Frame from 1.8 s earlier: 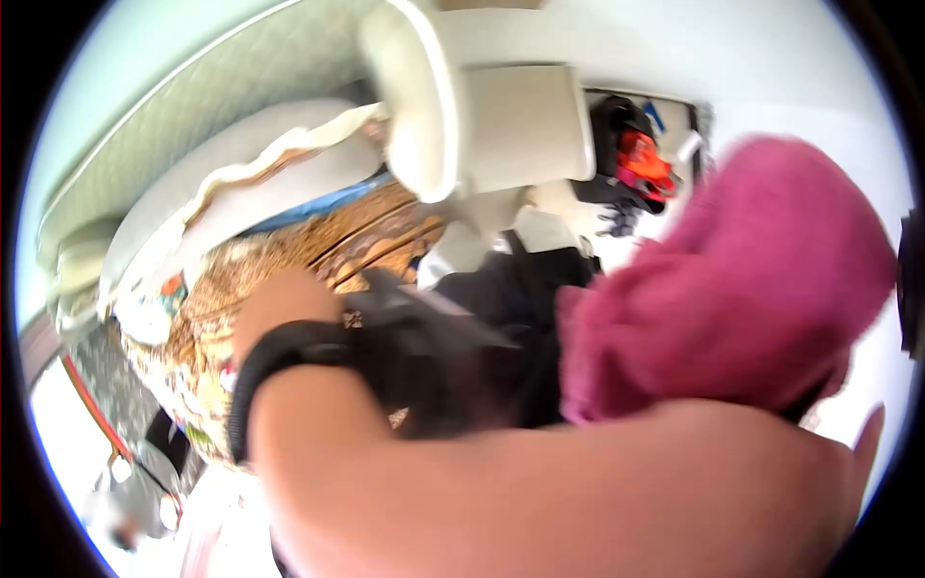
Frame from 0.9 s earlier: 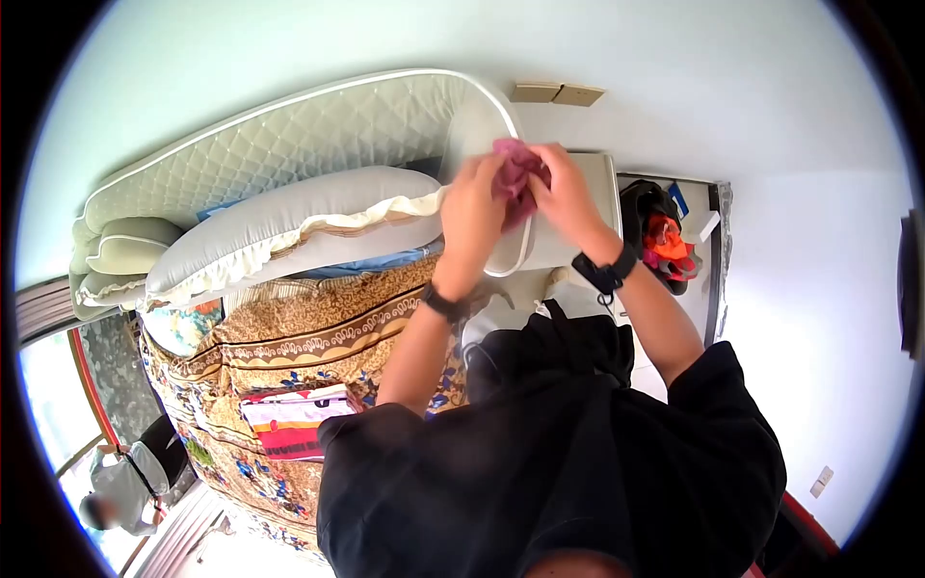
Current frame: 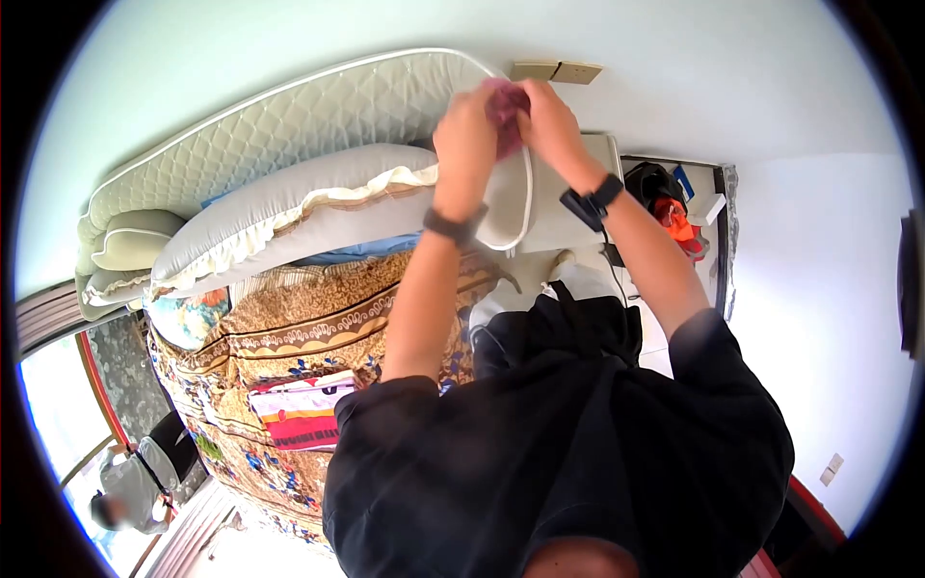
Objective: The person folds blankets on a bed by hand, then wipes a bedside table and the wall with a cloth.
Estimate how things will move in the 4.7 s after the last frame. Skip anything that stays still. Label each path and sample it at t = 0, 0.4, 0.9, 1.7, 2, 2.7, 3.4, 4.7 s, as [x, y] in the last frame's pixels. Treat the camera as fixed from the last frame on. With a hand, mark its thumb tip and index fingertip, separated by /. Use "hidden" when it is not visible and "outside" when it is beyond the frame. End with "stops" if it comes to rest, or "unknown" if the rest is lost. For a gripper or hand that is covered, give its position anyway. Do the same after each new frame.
pink cleaning cloth: [504, 113] [510, 206] [524, 182] [550, 191] [539, 153] [544, 260] [528, 234] [569, 186]
left hand: [493, 111]/[498, 90] [491, 222]/[500, 196] [509, 193]/[516, 164] [548, 209]/[551, 174] [536, 165]/[538, 133] [546, 273]/[540, 250] [528, 246]/[522, 236] [564, 187]/[564, 179]
right hand: [518, 106]/[513, 85] [533, 204]/[525, 182] [541, 189]/[533, 158] [548, 202]/[552, 182] [536, 152]/[545, 139] [552, 256]/[548, 244] [535, 242]/[534, 228] [574, 189]/[574, 182]

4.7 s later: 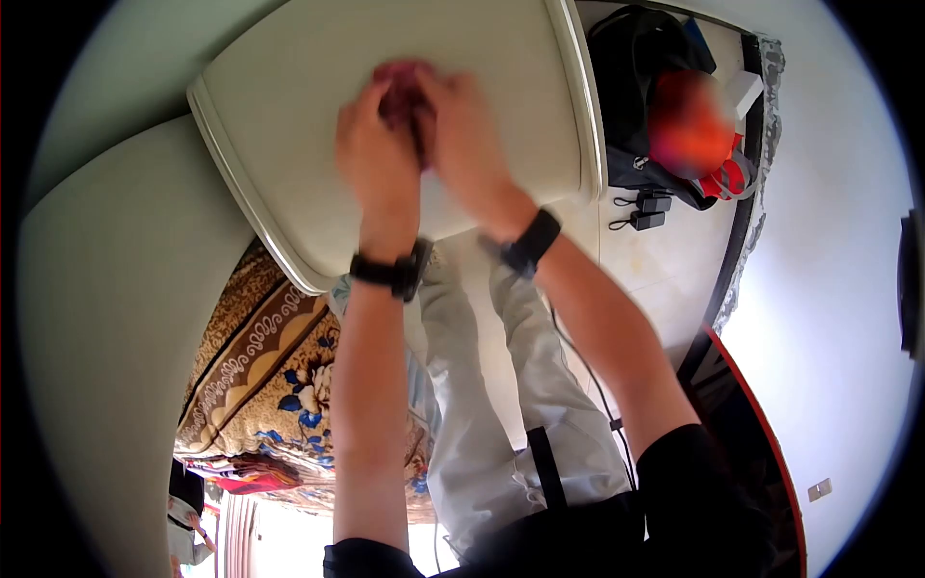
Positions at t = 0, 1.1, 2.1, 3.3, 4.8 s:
pink cleaning cloth: [406, 101] [545, 39] [287, 192] [345, 126] hidden
left hand: [392, 109]/[385, 85] [530, 42]/[538, 28] [276, 202]/[274, 177] [339, 118]/[339, 99] unknown
right hand: [426, 107]/[422, 83] [557, 55]/[556, 48] [314, 203]/[307, 178] [356, 108]/[346, 100] unknown

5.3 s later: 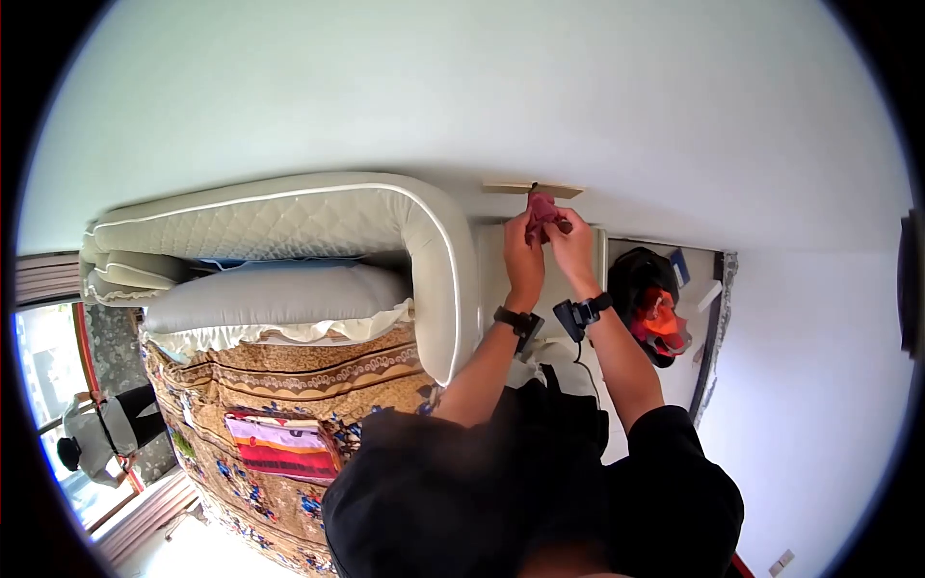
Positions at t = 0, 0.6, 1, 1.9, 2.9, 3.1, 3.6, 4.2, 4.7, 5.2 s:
pink cleaning cloth: [542, 215] [577, 209] [545, 204] [574, 210] [485, 204] [492, 202] [493, 200] [485, 207] [504, 226] [552, 206]
left hand: [533, 236]/[533, 215] [566, 220]/[568, 202] [538, 216]/[534, 197] [567, 218]/[562, 203] [495, 206]/[489, 192] [500, 207]/[499, 194] [494, 205]/[494, 200] [491, 224]/[492, 215] [512, 234]/[500, 230] [550, 213]/[543, 213]
right hand: [548, 223]/[549, 214] [584, 214]/[584, 208] [554, 206]/[558, 200] [581, 213]/[580, 209] [485, 208]/[486, 190] [497, 202]/[492, 187] [495, 201]/[499, 177] [492, 212]/[487, 195] [517, 223]/[515, 204] [561, 214]/[569, 200]

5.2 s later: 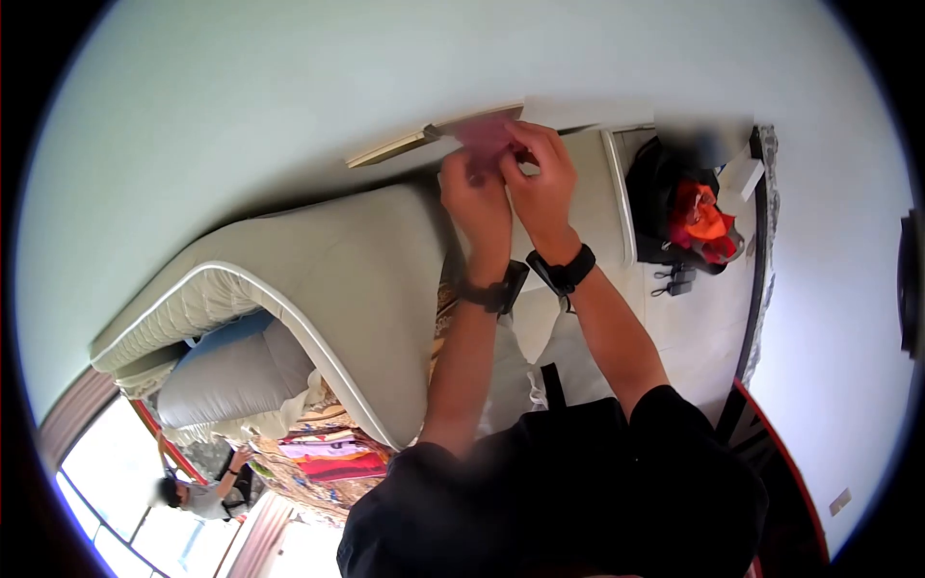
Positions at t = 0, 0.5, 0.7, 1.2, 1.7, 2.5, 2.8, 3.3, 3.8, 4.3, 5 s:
pink cleaning cloth: [486, 143] [513, 223] [556, 241] [625, 182] [628, 223] [637, 278] [689, 352] [782, 409] [854, 396] hidden hidden
left hand: [489, 153]/[477, 157] [521, 227]/[507, 217] [553, 250]/[546, 238] [627, 185]/[622, 178] [624, 227]/[618, 219] [630, 277]/[625, 273] [683, 340]/[682, 331] [773, 409]/[781, 382] [848, 400]/[857, 385] unknown
right hand: [504, 152]/[507, 126] [523, 221]/[520, 211] [565, 242]/[561, 230] [634, 189]/[633, 178] [639, 224]/[637, 216] [651, 276]/[652, 271] [690, 377]/[707, 339] [786, 424]/[791, 415] [851, 411]/[854, 401] unknown

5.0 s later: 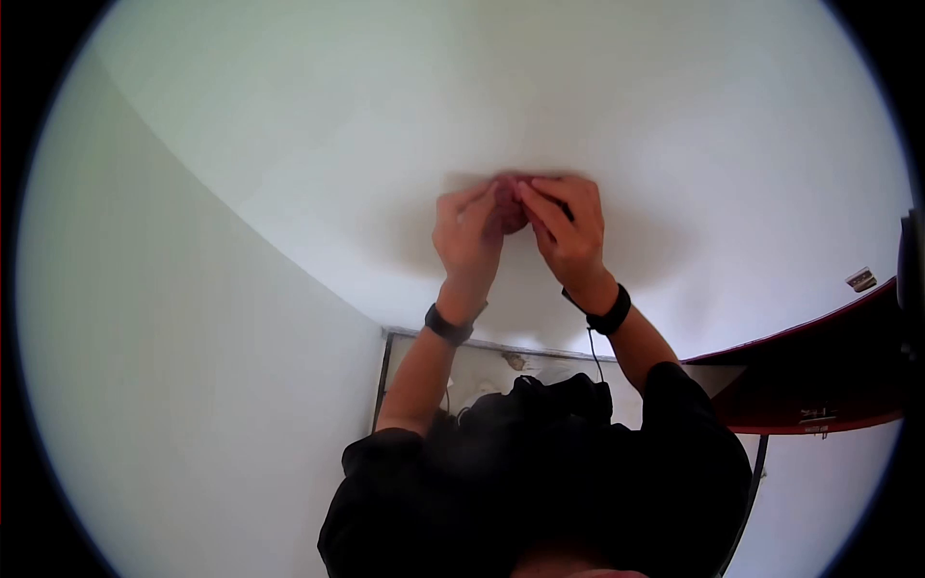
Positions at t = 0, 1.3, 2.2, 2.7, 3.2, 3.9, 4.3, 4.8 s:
pink cleaning cloth: [510, 202] [533, 267] [599, 273] [514, 263] [627, 287] [714, 205] [632, 292] [623, 277]
left hand: [502, 207]/[498, 186] [517, 268]/[525, 257] [585, 278]/[589, 265] [503, 263]/[507, 255] [613, 294]/[618, 280] [688, 195]/[710, 190] [618, 293]/[626, 286] [608, 278]/[619, 269]
right hand: [537, 208]/[529, 184] [547, 267]/[548, 258] [612, 277]/[613, 263] [536, 273]/[531, 255] [639, 289]/[645, 278] [726, 207]/[736, 193] [643, 292]/[646, 284] [635, 280]/[638, 267]

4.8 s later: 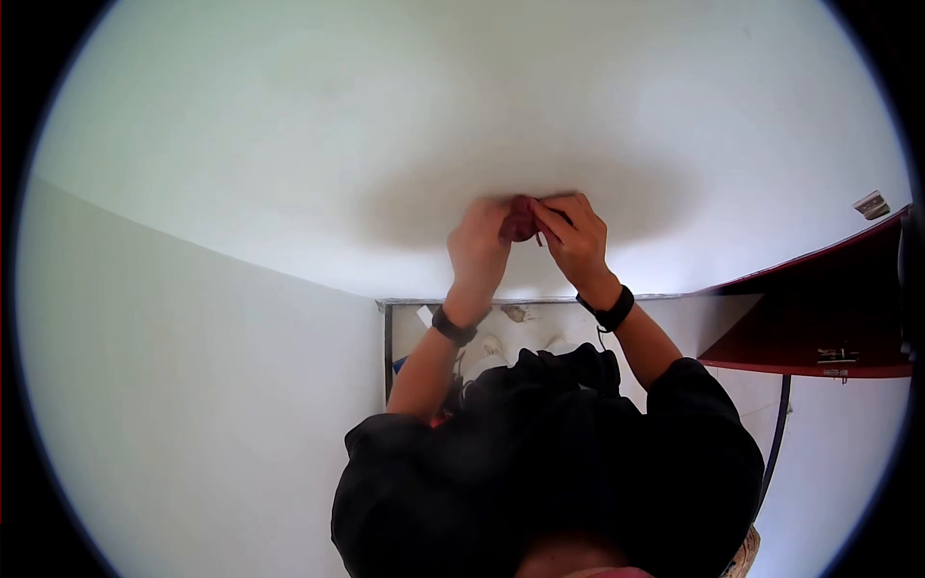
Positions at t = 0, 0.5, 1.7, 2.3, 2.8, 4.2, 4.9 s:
pink cleaning cloth: [522, 218] [583, 209] [542, 192] [509, 192] [477, 155] [692, 188] [567, 151]
left hand: [507, 222]/[511, 211] [571, 211]/[568, 200] [530, 201]/[532, 179] [488, 200]/[490, 182] [449, 164]/[454, 144] [677, 190]/[682, 176] [546, 151]/[560, 135]
right hand: [544, 218]/[536, 203] [599, 209]/[597, 193] [562, 186]/[558, 173] [532, 194]/[520, 180] [511, 152]/[492, 134] [702, 196]/[707, 176] [597, 154]/[605, 132]

